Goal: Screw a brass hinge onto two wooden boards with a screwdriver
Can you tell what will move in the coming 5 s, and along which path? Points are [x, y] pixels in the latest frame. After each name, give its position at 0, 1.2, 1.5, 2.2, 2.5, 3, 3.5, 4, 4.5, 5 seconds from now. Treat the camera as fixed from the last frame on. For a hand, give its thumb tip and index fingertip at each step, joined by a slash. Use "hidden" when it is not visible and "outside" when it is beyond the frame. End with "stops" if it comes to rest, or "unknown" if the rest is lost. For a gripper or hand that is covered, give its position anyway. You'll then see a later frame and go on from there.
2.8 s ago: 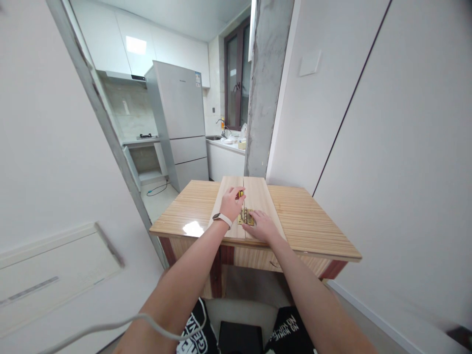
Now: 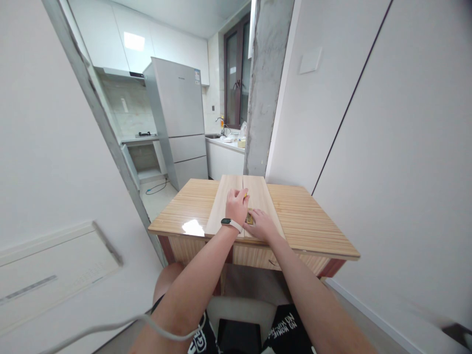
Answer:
small screwdriver with yellow and black handle: [245, 198] [247, 197] [246, 199] [242, 202] [240, 204] [241, 205] [239, 205] [238, 205] [240, 201] [272, 212]
left hand: [247, 197]/[249, 190] [248, 199]/[251, 191] [246, 202]/[246, 190] [246, 223]/[241, 218] [246, 223]/[242, 219] [245, 223]/[241, 219] [245, 223]/[241, 220] [245, 223]/[241, 220] [245, 223]/[240, 219] [234, 208]/[235, 206]
right hand: [243, 224]/[247, 212] [250, 207]/[253, 197] [246, 199]/[244, 198] unknown

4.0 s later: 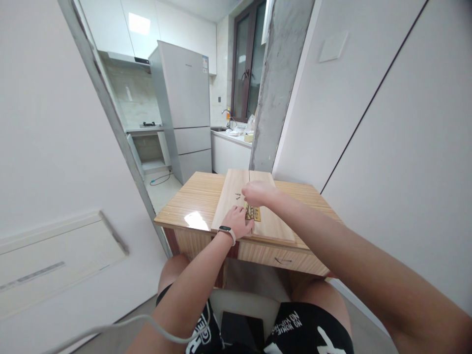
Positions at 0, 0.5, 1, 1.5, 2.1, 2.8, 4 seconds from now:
small screwdriver with yellow and black handle: [247, 202] [250, 198] [283, 211] [288, 213] [287, 215] [286, 215] [271, 200]
left hand: [253, 221]/[249, 217] [254, 220]/[248, 216] [242, 204]/[243, 202] [238, 203]/[240, 207] [254, 209]/[258, 211] [258, 211]/[260, 217] [260, 212]/[265, 204]
right hand: [247, 200]/[249, 198] [250, 195]/[252, 194] [283, 206]/[286, 209] [288, 212]/[291, 215] [288, 213]/[291, 215] [287, 214]/[290, 216] [276, 198]/[274, 199]

